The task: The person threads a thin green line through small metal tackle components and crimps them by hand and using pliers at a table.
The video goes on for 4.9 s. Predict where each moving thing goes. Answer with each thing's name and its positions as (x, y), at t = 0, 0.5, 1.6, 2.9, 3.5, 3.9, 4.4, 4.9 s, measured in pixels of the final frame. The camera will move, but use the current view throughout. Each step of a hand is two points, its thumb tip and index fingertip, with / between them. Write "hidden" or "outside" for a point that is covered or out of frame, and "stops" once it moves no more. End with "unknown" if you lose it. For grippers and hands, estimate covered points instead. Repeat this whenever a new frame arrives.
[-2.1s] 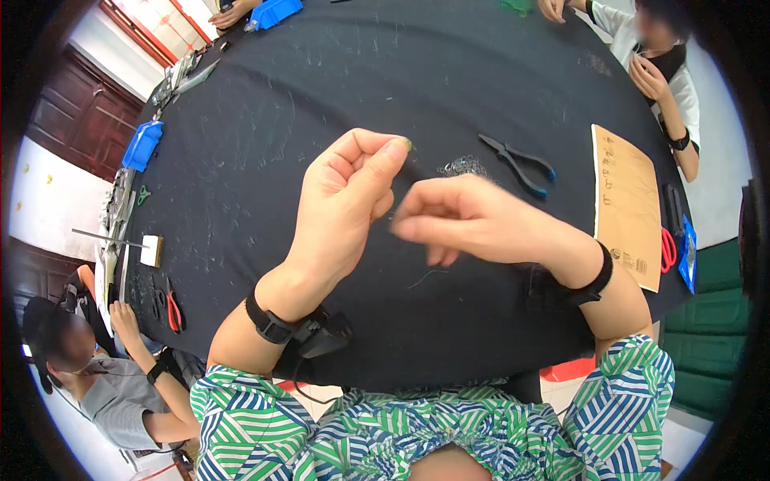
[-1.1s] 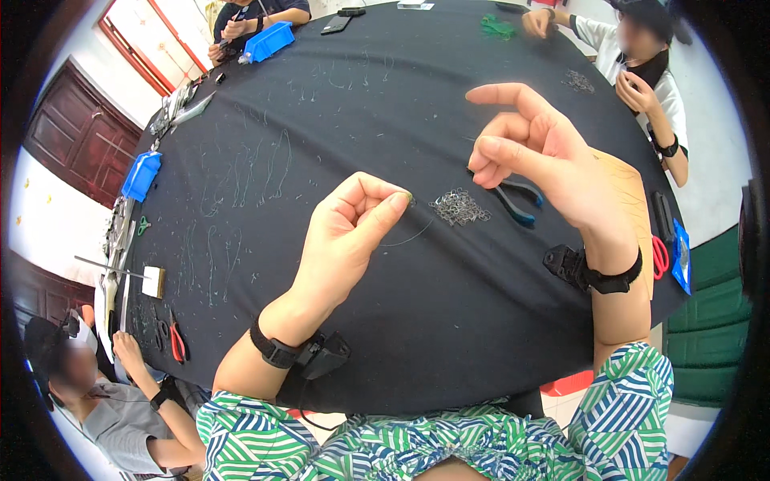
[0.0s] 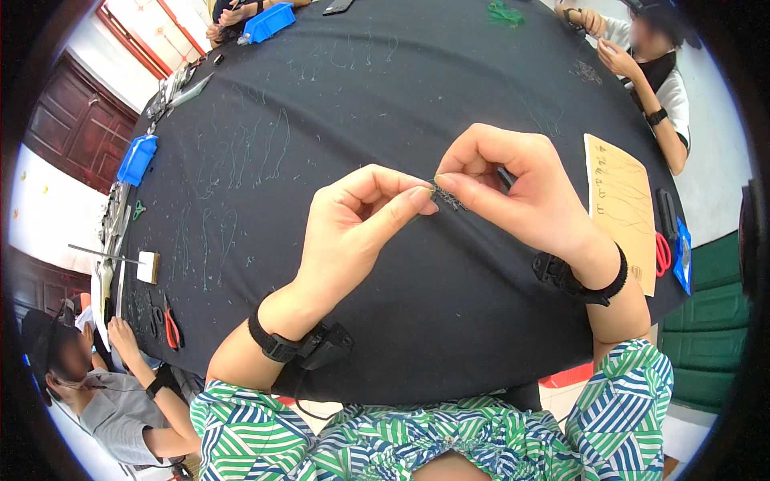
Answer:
thin green fishing line with small hooks: (434, 188) (433, 186) (419, 197) (422, 194) (408, 182) (411, 185) stops
left hand: (419, 194)/(424, 191) (416, 191)/(423, 185) (414, 190)/(416, 193) (409, 195)/(403, 202) (395, 177)/(392, 178) (400, 185)/(393, 188) stops
right hand: (450, 183)/(455, 181) (454, 187)/(457, 182) (433, 209)/(434, 200) (435, 181)/(433, 188) (422, 203)/(428, 204) (430, 199)/(432, 188) (434, 196)/(439, 181) (433, 190)/(430, 177)

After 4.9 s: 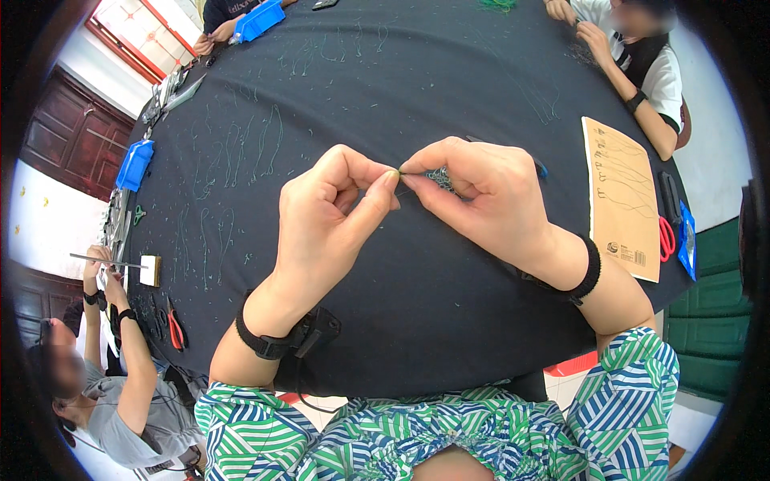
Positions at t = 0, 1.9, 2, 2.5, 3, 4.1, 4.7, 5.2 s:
thin green fishing line with small hooks: (399, 174) (402, 183) (402, 183) (403, 181) (398, 180) (408, 189) (397, 182) (400, 180)
left hand: (390, 177)/(384, 181) (390, 194)/(375, 194) (390, 194)/(375, 194) (388, 188)/(378, 191) (385, 185)/(375, 188) (395, 201)/(381, 199) (384, 182)/(372, 183) (387, 194)/(378, 191)
right hand: (419, 179)/(415, 166) (421, 177)/(419, 167) (420, 176)/(419, 168) (421, 187)/(419, 175) (422, 185)/(423, 171) (411, 179)/(413, 180) (412, 206)/(423, 205) (418, 182)/(415, 173)

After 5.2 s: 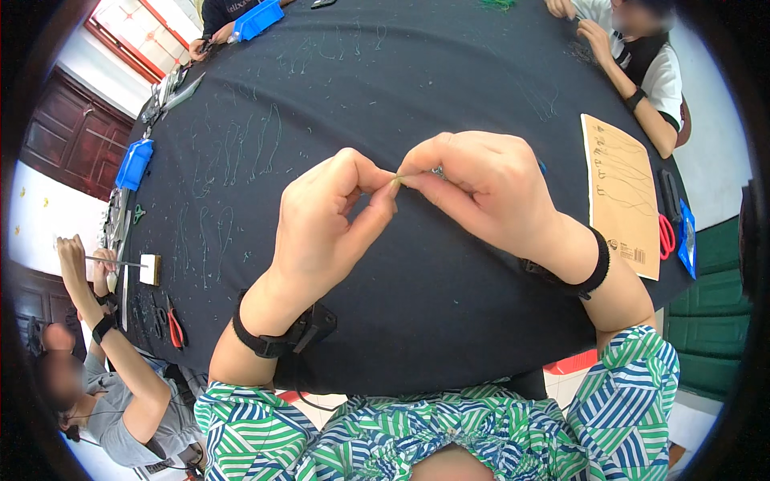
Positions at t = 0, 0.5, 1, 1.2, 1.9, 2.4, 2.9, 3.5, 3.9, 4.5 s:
left hand: (386, 191)/(377, 188) (391, 193)/(383, 192) (378, 179)/(374, 177) (388, 190)/(381, 187) (380, 183)/(378, 179) (389, 189)/(382, 185) (385, 189)/(381, 184) (377, 177)/(374, 171) (393, 187)/(392, 184) (388, 181)/(384, 177)
right hand: (417, 178)/(414, 169) (410, 168)/(409, 170) (413, 202)/(420, 194) (422, 178)/(422, 164) (417, 201)/(420, 192) (409, 172)/(410, 177) (420, 182)/(422, 170) (412, 199)/(417, 193) (425, 162)/(425, 150) (419, 196)/(425, 187)

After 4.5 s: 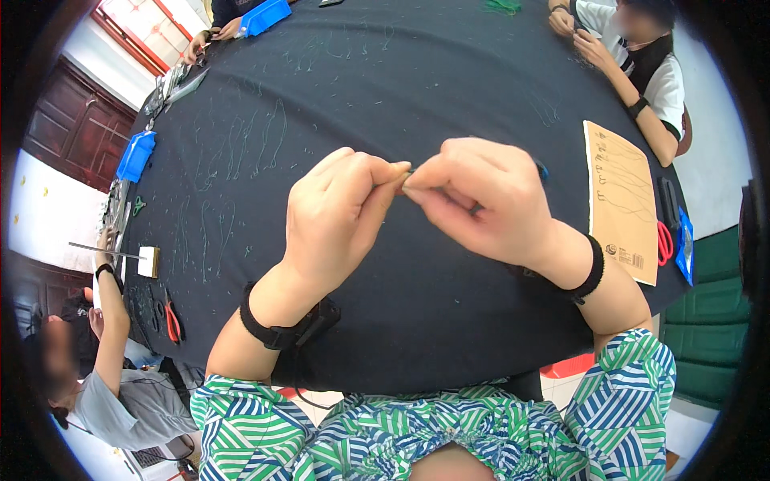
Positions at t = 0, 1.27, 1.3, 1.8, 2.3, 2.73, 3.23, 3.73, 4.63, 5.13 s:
thin green fishing line with small hooks: (408, 176) (372, 183) (373, 183) (376, 171) (369, 144) (371, 142) (370, 141) (370, 142) (396, 119) (410, 110)
needle-nose pliers with black and blue handles: (540, 170) (540, 170) (540, 170) (513, 159) (498, 154) (452, 142) (435, 149) (438, 150) (495, 118) (572, 100)
left hand: (394, 179)/(391, 174) (335, 131)/(347, 128) (337, 131)/(349, 129) (346, 138)/(355, 143) (352, 139)/(359, 146) (357, 144)/(359, 146) (358, 145)/(357, 145) (361, 145)/(361, 150) (357, 138)/(354, 144) (341, 132)/(338, 137)
right hand: (425, 194)/(431, 185) (400, 242)/(409, 243) (398, 244)/(406, 247) (422, 190)/(404, 183) (513, 171)/(524, 162) (486, 173)/(498, 148) (479, 195)/(494, 162) (486, 192)/(501, 167) (516, 152)/(530, 135) (575, 112)/(588, 109)

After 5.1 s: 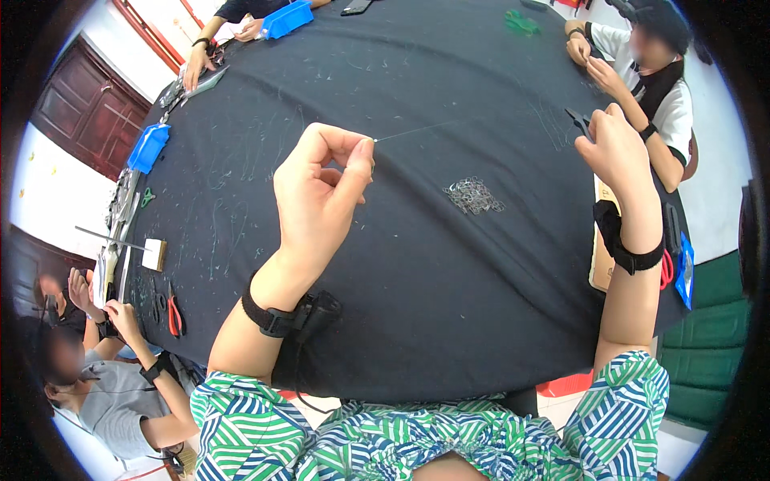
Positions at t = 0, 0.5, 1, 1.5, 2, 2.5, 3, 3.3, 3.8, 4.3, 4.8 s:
thin green fishing line with small hooks: (433, 127) (440, 181) (459, 208) (441, 195) (440, 196) (440, 196) (440, 194) (440, 192) (440, 194) (440, 194) (493, 167)
needle-nose pliers with black and blue handles: (585, 126) (510, 162) (516, 188) stops
left hand: (368, 144)/(365, 148) (381, 155)/(378, 158) (417, 189)/(420, 184) (422, 195)/(424, 184) (421, 198)/(426, 191) (424, 198)/(423, 193) (428, 200)/(422, 199) (426, 198)/(421, 196) (425, 198)/(421, 195) (424, 199)/(418, 196) (429, 195)/(426, 196)
right hand: (587, 139)/(599, 136) (517, 175)/(533, 168) (486, 179)/(484, 153) (456, 196)/(459, 196) (452, 199)/(456, 200) (453, 197)/(456, 197) (457, 198)/(458, 194) (455, 197)/(455, 194) (457, 199)/(456, 200) (458, 198)/(458, 201) (558, 138)/(555, 152)

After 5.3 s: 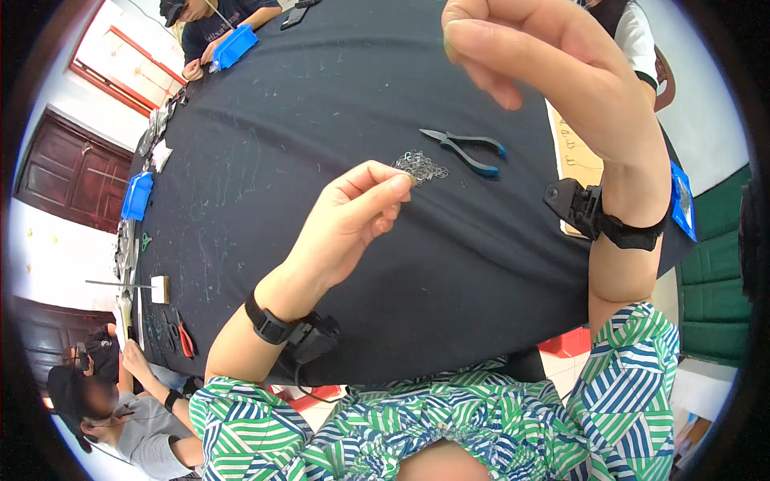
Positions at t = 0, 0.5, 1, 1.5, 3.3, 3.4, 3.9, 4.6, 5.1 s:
thin green fishing line with small hooks: (433, 126) (455, 131) (462, 131) (423, 112) (396, 107) (442, 89) (198, 193) (193, 259) (190, 269)
left hand: (399, 181)/(404, 185) (439, 179)/(439, 182) (452, 181)/(450, 186) (382, 156)/(378, 161) (337, 161)/(318, 132) (358, 157)/(341, 124) (167, 202)/(166, 191) (194, 284)/(193, 281) (193, 297)/(194, 293)
right hand: (461, 31)/(460, 58) (472, 20)/(470, 49) (469, 18)/(472, 50) (477, 30)/(481, 14) (471, 55)/(484, 57) (524, 40)/(540, 46) (492, 75)/(511, 79) (469, 113)/(483, 111) (471, 120)/(489, 117)

